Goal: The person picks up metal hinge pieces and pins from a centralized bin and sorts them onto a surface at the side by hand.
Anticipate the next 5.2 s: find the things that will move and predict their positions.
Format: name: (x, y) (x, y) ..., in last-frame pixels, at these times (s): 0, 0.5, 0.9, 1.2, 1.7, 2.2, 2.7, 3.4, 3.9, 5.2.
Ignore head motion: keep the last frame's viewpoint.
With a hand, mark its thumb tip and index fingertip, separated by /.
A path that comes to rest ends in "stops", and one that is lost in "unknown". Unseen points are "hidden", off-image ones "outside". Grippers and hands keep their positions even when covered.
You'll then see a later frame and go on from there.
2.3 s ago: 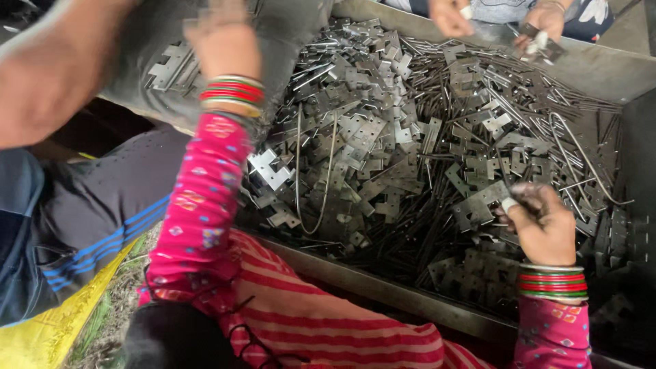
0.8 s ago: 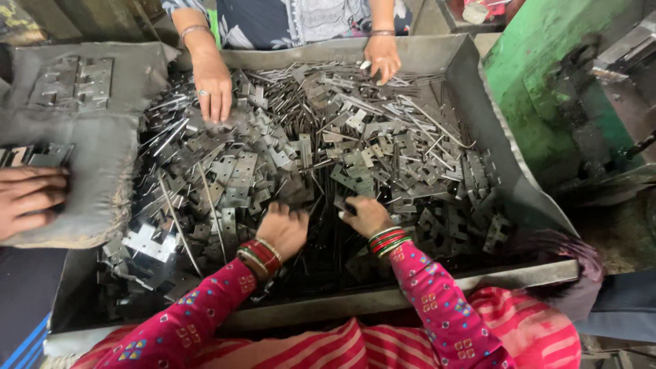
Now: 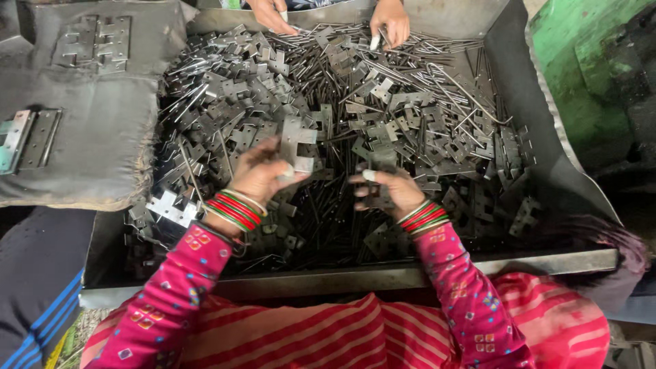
steel hinge leaf: (379, 174) (328, 185) (213, 108) (62, 118) (59, 131) stops
steel hinge leaf: (297, 148) (324, 180) (147, 153) (16, 133) outside stops
steel hinge leaf: hidden hidden (418, 219) (416, 220) (389, 174) (420, 159) (357, 186) (346, 198) (319, 171) (132, 77)
steel hinge leaf: hidden hidden hidden hidden hidden (309, 149) (336, 160) (321, 172) (318, 171) (130, 75)
left hand: (286, 164)/(283, 138) (318, 191)/(317, 179) (217, 134)/(214, 120) (80, 111)/(72, 107) (299, 176)/(296, 172) (322, 174)/(324, 161) (329, 156)/(326, 149) (340, 178)/(326, 166) (313, 171)/(313, 162) (134, 91)/(133, 86)
right hand: (369, 172)/(359, 170) (359, 189)/(361, 167) (421, 194)/(413, 186) (416, 205)/(410, 199) (410, 158)/(405, 152) (442, 132)/(411, 138) (351, 194)/(366, 189) (359, 166)/(340, 170) (381, 206)/(379, 192) (367, 212)/(354, 198)

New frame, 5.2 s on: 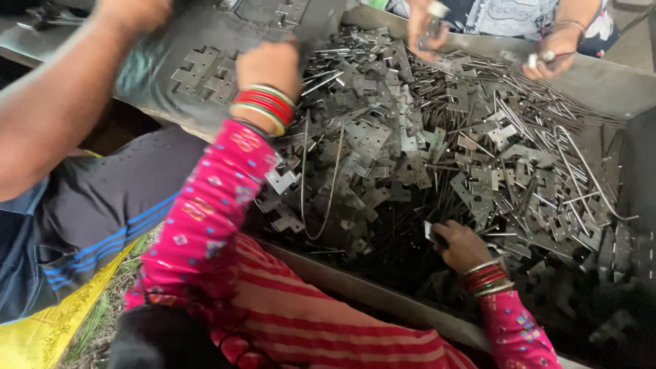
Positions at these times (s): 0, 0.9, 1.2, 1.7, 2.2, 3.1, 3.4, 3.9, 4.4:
steel hinge leaf: (295, 51) (222, 81) (222, 81) (222, 81) hidden hidden hidden hidden hidden
steel hinge leaf: (291, 49) (190, 73) (190, 73) (190, 73) hidden hidden hidden hidden hidden
steel hinge leaf: (436, 234) (494, 206) (508, 211) (508, 219) (484, 221) (438, 195) (345, 98) (247, 85) (247, 85)
steel hinge leaf: hidden hidden (393, 196) (430, 187) (422, 162) (430, 193) (349, 150) (202, 73) (202, 73)
steel hinge leaf: hidden hidden hidden hidden hidden (479, 267) (476, 222) (476, 212) (565, 226)
left hand: (285, 63)/(286, 58) (382, 205)/(380, 207) (378, 205)/(378, 203) (404, 153)/(414, 159) (408, 177)/(409, 145) (412, 199)/(418, 180) (322, 115)/(321, 95) (330, 116)/(325, 116) (366, 197)/(361, 201)
right hand: (442, 245)/(433, 226) (474, 210)/(473, 205) (497, 202)/(495, 200) (495, 201)/(486, 198) (460, 210)/(447, 197) (480, 260)/(485, 249) (503, 221)/(506, 212) (503, 214)/(508, 202) (615, 196)/(562, 187)

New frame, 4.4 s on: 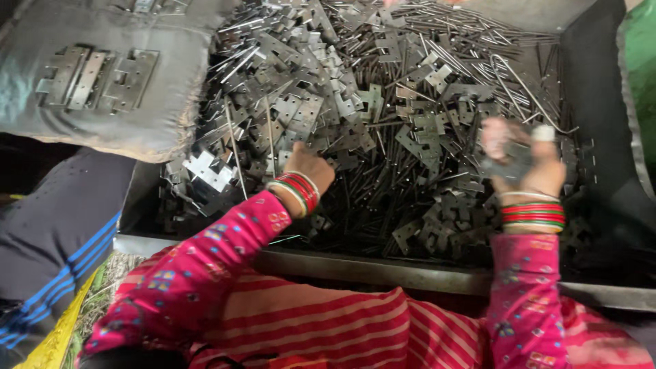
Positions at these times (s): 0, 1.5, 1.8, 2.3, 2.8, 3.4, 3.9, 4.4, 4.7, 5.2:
steel hinge leaf: (508, 162) (371, 179) (360, 173) (151, 1) (147, 36) (147, 36) (147, 36) (147, 36) (147, 36) hidden
steel hinge leaf: hidden hidden hidden hidden (423, 192) (481, 169) (364, 202) (461, 169) (391, 177) (378, 174)
steel hinge leaf: hidden hidden hidden hidden hidden (345, 150) (359, 163) (362, 152) (385, 172) (377, 173)
left hand: (320, 177)/(316, 181) (360, 181)/(365, 165) (351, 173)/(356, 154) (149, 5)/(148, 6) (299, 98)/(292, 95) (341, 172)/(345, 168) (342, 156)/(345, 146) (349, 140)/(355, 134) (388, 200)/(379, 163) (359, 179)/(369, 157)
right hand: (548, 122)/(501, 124) (400, 175)/(387, 171) (419, 214)/(424, 202) (425, 226)/(427, 201) (435, 191)/(435, 181) (491, 135)/(455, 135) (375, 211)/(368, 201) (473, 139)/(458, 138) (399, 160)/(375, 161) (407, 229)/(411, 204)

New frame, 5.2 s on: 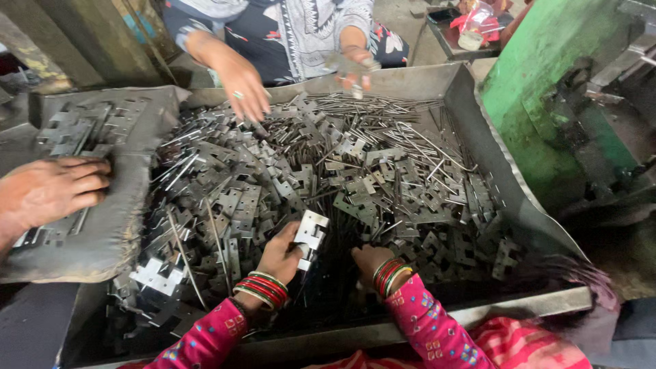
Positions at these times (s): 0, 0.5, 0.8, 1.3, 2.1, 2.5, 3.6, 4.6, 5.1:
steel hinge leaf: (312, 239) (305, 202) (332, 206) (58, 151) (65, 214) (65, 214) (65, 214) (65, 214) hidden
steel hinge leaf: (309, 238) (302, 203) (326, 208) (216, 211) (26, 215) (26, 215) (26, 215) (26, 215) hidden
steel hinge leaf: hidden hidden hidden (352, 264) (415, 203) (321, 273) (331, 251) (310, 240) (306, 248)
left hand: (301, 246)/(306, 224) (299, 213)/(303, 197) (328, 215)/(331, 197) (83, 149)/(84, 149) (273, 219)/(268, 211) (263, 206)/(261, 192) (337, 259)/(320, 238) (305, 243)/(302, 223) (301, 249)/(299, 230)
right hand: (360, 282)/(359, 257) (365, 295)/(366, 278) (353, 276)/(355, 262) (353, 261)/(357, 241) (409, 196)/(401, 193) (326, 284)/(334, 273) (338, 234)/(323, 238) (367, 296)/(351, 275) (353, 271)/(351, 256)

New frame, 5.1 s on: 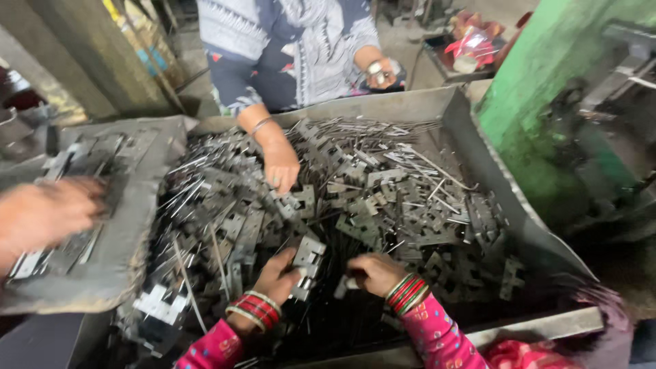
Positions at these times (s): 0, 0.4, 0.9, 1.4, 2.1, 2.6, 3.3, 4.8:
steel hinge leaf: (305, 268) (298, 260) (299, 258) (298, 259) (292, 249) (260, 224) (77, 186) (85, 204)
steel hinge leaf: hidden hidden hidden hidden (361, 242) (334, 263) (336, 268) (353, 242)
left hand: (300, 269)/(298, 250) (293, 264)/(294, 244) (292, 264)/(295, 246) (293, 265)/(297, 247) (287, 261)/(288, 241) (254, 248)/(259, 222) (95, 183)/(89, 179) (294, 280)/(291, 285)
right hand: (352, 289)/(351, 274) (372, 225)/(364, 224) (340, 258)/(338, 255) (341, 314)/(337, 301) (348, 263)/(348, 256) (325, 272)/(320, 272) (328, 275)/(323, 275) (339, 253)/(335, 252)

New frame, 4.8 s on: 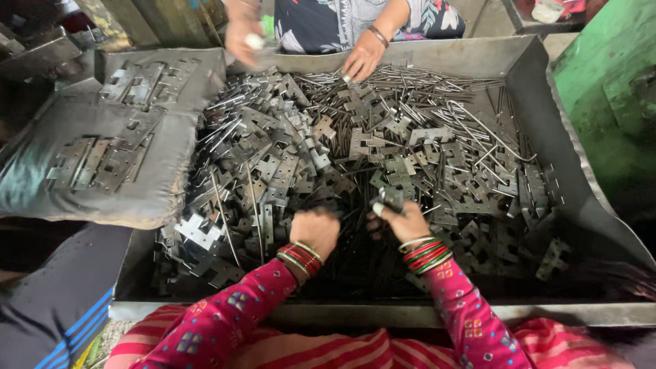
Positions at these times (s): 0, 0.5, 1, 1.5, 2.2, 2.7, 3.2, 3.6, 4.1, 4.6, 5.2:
steel hinge leaf: (392, 200) (385, 220) (361, 206) (320, 174) (300, 167) (139, 102) (130, 134) hidden hidden hidden hidden
steel hinge leaf: (323, 205) (338, 191) (355, 205) (317, 176) (297, 167) (136, 104) (128, 136) hidden hidden hidden hidden
steel hinge leaf: hidden hidden hidden hidden hidden (444, 189) (414, 182) (488, 179) (346, 223) (431, 184) (341, 210)
steel hinge leaf: hidden hidden hidden hidden hidden hidden hidden hidden (295, 171) (325, 193) (336, 209)
left hand: (327, 228)/(323, 232) (328, 188)/(335, 185) (347, 211)/(343, 199) (310, 180)/(312, 163) (293, 179)/(302, 166) (144, 113)/(145, 106) (202, 124)/(196, 117) (317, 202)/(314, 200) (306, 198)/(308, 186) (313, 172)/(320, 163) (331, 211)/(341, 203)
right hand: (375, 209)/(371, 208) (376, 206)/(368, 199) (388, 193)/(358, 199) (447, 227)/(448, 215) (435, 217)/(452, 209) (435, 185)/(443, 181) (441, 178)/(439, 173) (498, 169)/(485, 161) (359, 230)/(349, 217) (425, 172)/(421, 168) (365, 207)/(372, 201)

